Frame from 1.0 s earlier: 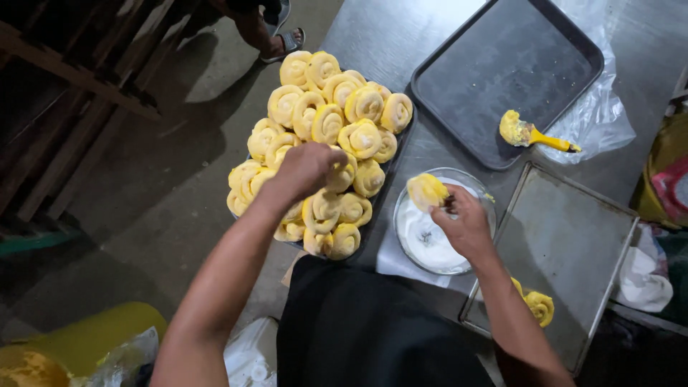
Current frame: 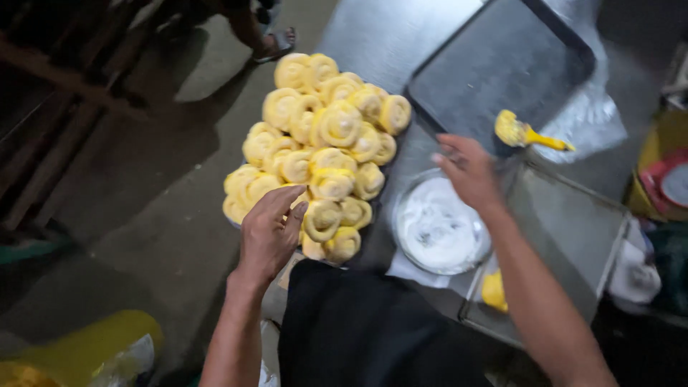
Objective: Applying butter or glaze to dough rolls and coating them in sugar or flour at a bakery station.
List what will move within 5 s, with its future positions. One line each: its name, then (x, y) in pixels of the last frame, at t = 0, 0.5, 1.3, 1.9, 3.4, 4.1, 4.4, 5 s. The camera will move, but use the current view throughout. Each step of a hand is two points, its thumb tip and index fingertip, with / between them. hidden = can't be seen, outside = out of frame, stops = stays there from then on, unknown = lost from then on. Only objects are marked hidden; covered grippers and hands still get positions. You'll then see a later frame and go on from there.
yellow buttered spiral roll: (496, 290) (496, 290) (500, 300) (465, 233) (444, 205) (451, 219) (442, 212) (441, 226)
yellow buttered spiral roll: (534, 302) (534, 302) (541, 325) (545, 273) (553, 307) (557, 313) stops
round bowl of sugar: (442, 223) (442, 223) (442, 223) (442, 223) (443, 209) (437, 216) stops
left hand: (306, 204)/(304, 187) (466, 256)/(476, 243) (493, 296)/(490, 286) (465, 228)/(460, 222) (423, 273)/(418, 271) (449, 236)/(461, 224) (442, 233)/(446, 220) (432, 244)/(441, 234)
right hand: (438, 160)/(444, 141) (563, 288)/(569, 282) (548, 329)/(544, 324) (559, 281)/(549, 269) (561, 320)/(557, 314) (563, 328)/(562, 323) (565, 328)/(564, 323) (565, 328)/(567, 325)

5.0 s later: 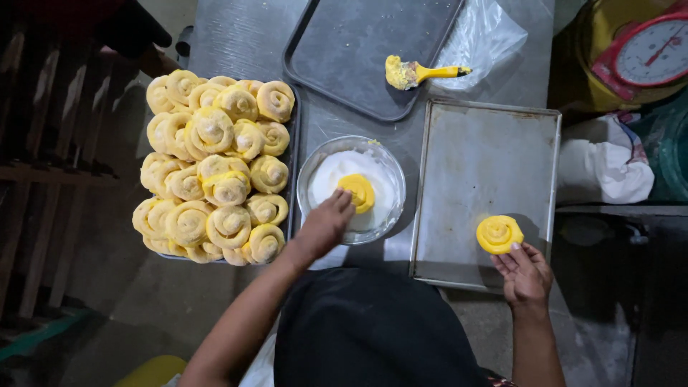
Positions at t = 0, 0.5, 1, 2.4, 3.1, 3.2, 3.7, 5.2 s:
yellow buttered spiral roll: (357, 193) (343, 169) (285, 188) (284, 196) (184, 187) (164, 188) (170, 159) (181, 155)
yellow buttered spiral roll: (499, 234) (456, 204) (352, 181) (341, 186) (350, 187) (351, 188) (353, 176) (207, 191)
left hand: (345, 215)/(350, 202) (344, 185)/(339, 181) (269, 199)/(272, 191) (267, 209)/(270, 201) (165, 206)/(162, 194) (140, 203)/(132, 191) (137, 169)/(133, 153) (114, 245)/(113, 238)
right hand: (516, 245)/(519, 241) (471, 216)/(474, 206) (363, 201)/(360, 190) (341, 217)/(335, 193) (345, 216)/(339, 193) (345, 215)/(340, 192) (342, 191)/(346, 172) (339, 188)/(343, 169)

